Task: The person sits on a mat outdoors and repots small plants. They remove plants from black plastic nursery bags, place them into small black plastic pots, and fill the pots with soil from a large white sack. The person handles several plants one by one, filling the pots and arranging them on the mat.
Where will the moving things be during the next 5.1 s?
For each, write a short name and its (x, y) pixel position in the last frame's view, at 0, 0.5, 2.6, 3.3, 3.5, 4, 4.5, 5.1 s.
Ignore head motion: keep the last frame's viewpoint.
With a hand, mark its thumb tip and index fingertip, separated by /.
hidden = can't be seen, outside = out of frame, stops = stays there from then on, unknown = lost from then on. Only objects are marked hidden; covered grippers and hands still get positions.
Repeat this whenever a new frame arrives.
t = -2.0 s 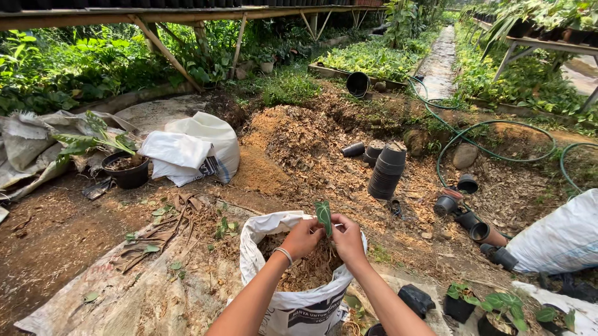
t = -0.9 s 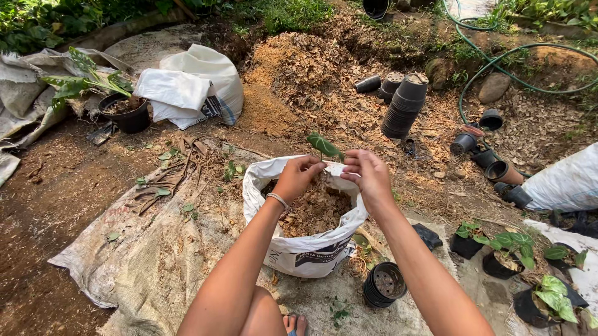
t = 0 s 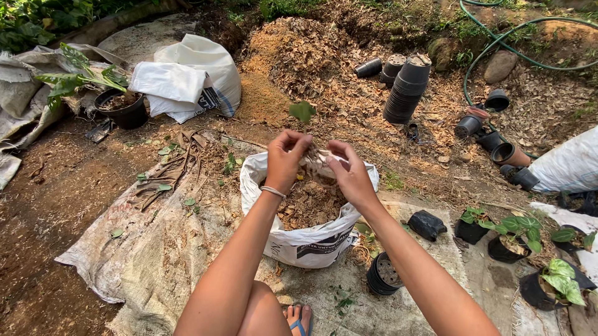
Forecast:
single-leaf seedling: (306, 131) (283, 119) (397, 205) (397, 205) (397, 205) hidden hidden hidden
small leafy seedling: (475, 217) (475, 217) (475, 217) (503, 146) (504, 140) (445, 135) (331, 132) (332, 119)
black plastic nursery bag: (470, 231) (470, 231) (470, 231) (496, 156) (497, 150) (427, 147) (304, 159) (308, 153)
left hand: (310, 139)/(307, 143) (289, 123)/(289, 126) (382, 233)/(381, 215) (389, 246)/(384, 226) (396, 243)/(391, 224) (401, 192)/(380, 148) (310, 181)/(286, 149) (302, 177)/(289, 141)
right hand: (325, 163)/(325, 149) (316, 179)/(312, 178) outside (456, 212)/(463, 208) (461, 210)/(464, 211) (431, 173)/(431, 170) (327, 157)/(332, 155) (337, 140)/(332, 143)

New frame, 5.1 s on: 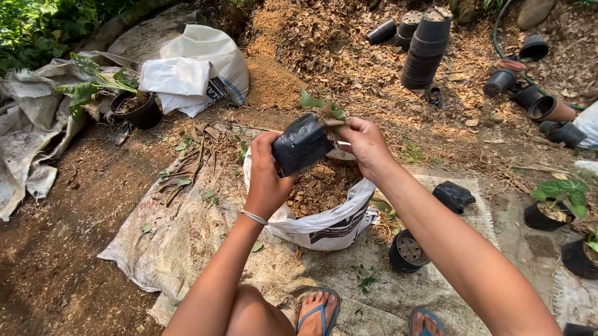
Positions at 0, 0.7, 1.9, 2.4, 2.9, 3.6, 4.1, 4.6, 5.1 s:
small leafy seedling: (322, 106) (350, 101) (344, 114) (342, 109) (356, 112) (422, 206) (446, 217) stops
black plastic nursery bag: (301, 145) (299, 144) (285, 145) (288, 146) (290, 146) (291, 141) (293, 154) (296, 159) (288, 163)
left hand: (300, 168)/(281, 134) (286, 169)/(270, 137) (282, 160)/(258, 141) (283, 162)/(260, 142) (284, 162)/(260, 140) (261, 133)/(263, 121) (258, 129)/(263, 149) (269, 137)/(281, 136) (267, 135)/(266, 127)
right hand: (335, 125)/(331, 128) (342, 120)/(340, 119) (344, 119)/(326, 116) (348, 112)/(320, 117) (350, 127)/(341, 129) (420, 190)/(422, 173) (310, 156)/(303, 136) (300, 166)/(292, 147) (311, 164)/(314, 144)

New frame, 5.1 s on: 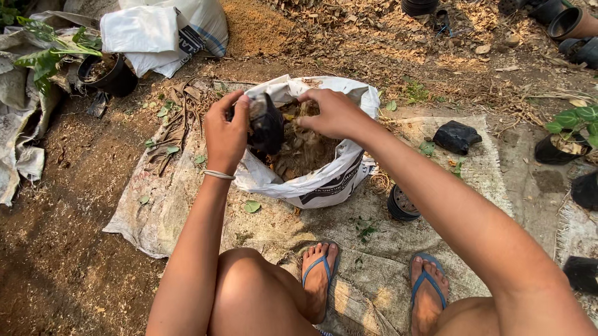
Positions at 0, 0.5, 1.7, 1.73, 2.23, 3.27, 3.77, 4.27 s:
black plastic nursery bag: (265, 126) (281, 120) (277, 114) (276, 113) (293, 95) (407, 121) (434, 127) (437, 96)
left hand: (244, 96)/(243, 87) (261, 104)/(259, 88) (258, 98)/(247, 74) (256, 97)/(247, 75) (265, 101)/(273, 109) (265, 90)/(264, 75) (320, 84)/(316, 67) (422, 104)/(425, 84)
right hand: (299, 123)/(301, 100) (294, 96)/(297, 85) (284, 89)/(287, 71) (284, 92)/(286, 72) (304, 68)/(301, 62) (467, 40)/(464, 48) (460, 134)/(466, 133) (475, 99)/(480, 92)

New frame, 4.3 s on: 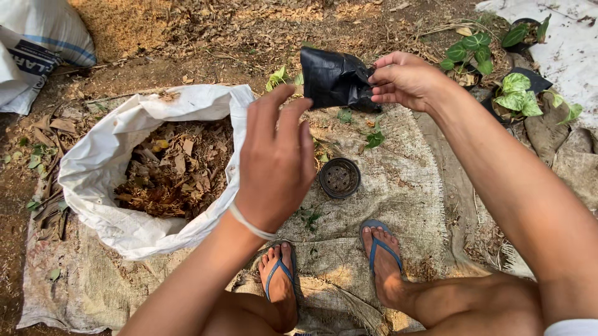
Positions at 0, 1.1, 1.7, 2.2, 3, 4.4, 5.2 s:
black plastic nursery bag: (335, 79) (317, 78) (326, 110) (334, 117) (334, 116) (406, 184) (406, 184)
black plastic nursery bag: (367, 113) (367, 113) (367, 113) hidden hidden (364, 89) (366, 129)
left hand: (302, 126)/(296, 103) (300, 88)/(303, 85) (303, 91)/(315, 100) (331, 107)/(329, 107) (326, 98)/(323, 94) (334, 134)/(316, 115) (339, 128)/(331, 131)
right hand: (372, 76)/(376, 67) (351, 122)/(354, 93) (353, 110)/(354, 72) (364, 86)/(373, 74) (345, 101)/(346, 91) (375, 109)/(383, 102) (408, 133)/(412, 127)

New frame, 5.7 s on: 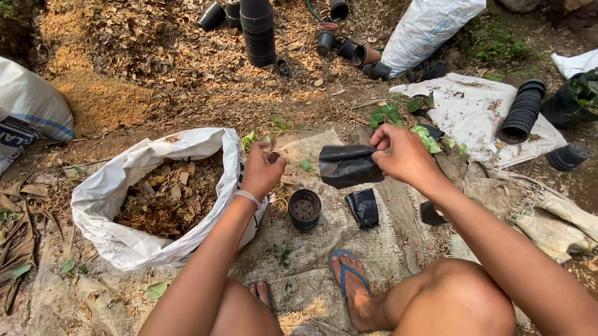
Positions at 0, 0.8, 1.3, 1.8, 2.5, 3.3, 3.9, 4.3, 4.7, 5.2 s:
black plastic nursery bag: (349, 165) (328, 175) (349, 170) (348, 156) (320, 144) (326, 146) (342, 145) (340, 164) (338, 152) (364, 176)
left hand: (290, 158)/(276, 145) (315, 179)/(313, 171) (327, 174)/(330, 166) (322, 161)/(315, 144) (284, 134)/(288, 130) (286, 135)/(291, 128) (295, 140)/(297, 135) (305, 142)/(308, 137) (320, 155)/(316, 151) (306, 153)/(304, 149)
right hand: (375, 158)/(374, 147) (340, 176)/(341, 168) (366, 146)/(361, 149) (345, 159)/(355, 149) (348, 156)/(349, 148) (347, 148)/(344, 154) (365, 136)/(368, 131) (339, 169)/(346, 140) (345, 155)/(343, 151) (370, 174)/(371, 174)

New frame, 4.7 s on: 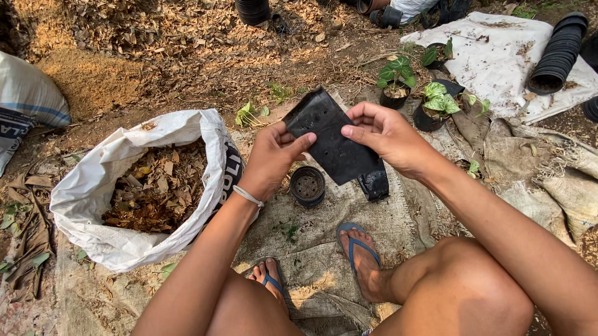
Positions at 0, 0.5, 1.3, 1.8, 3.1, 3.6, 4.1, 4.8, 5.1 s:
black plastic nursery bag: (330, 135) (370, 148) (391, 146) (391, 146) hidden hidden hidden hidden hidden
plant with broad veined leaves: (396, 73) (396, 73) (396, 73) (386, 58) (94, 113) (153, 96) (187, 87) (196, 56) (226, 43)
black plastic nursery bag: (393, 96) (393, 96) (393, 96) (375, 86) (110, 176) (134, 164) (123, 164) (74, 184) (71, 200)
left hand: (314, 133)/(311, 128) (300, 131)/(299, 125) (273, 191)/(261, 162) (295, 183)/(283, 159) (98, 218)/(57, 191) (110, 198)/(76, 184) (86, 190)/(85, 197) (12, 204)/(19, 219) (4, 211)/(7, 223)
right hand: (344, 132)/(342, 127) (378, 145)/(379, 144) (387, 121)/(393, 112) (381, 90)/(382, 86) (136, 149)/(128, 149) (161, 129)/(156, 126) (182, 116)/(173, 111) (179, 82)/(182, 84) (198, 55)/(199, 49)

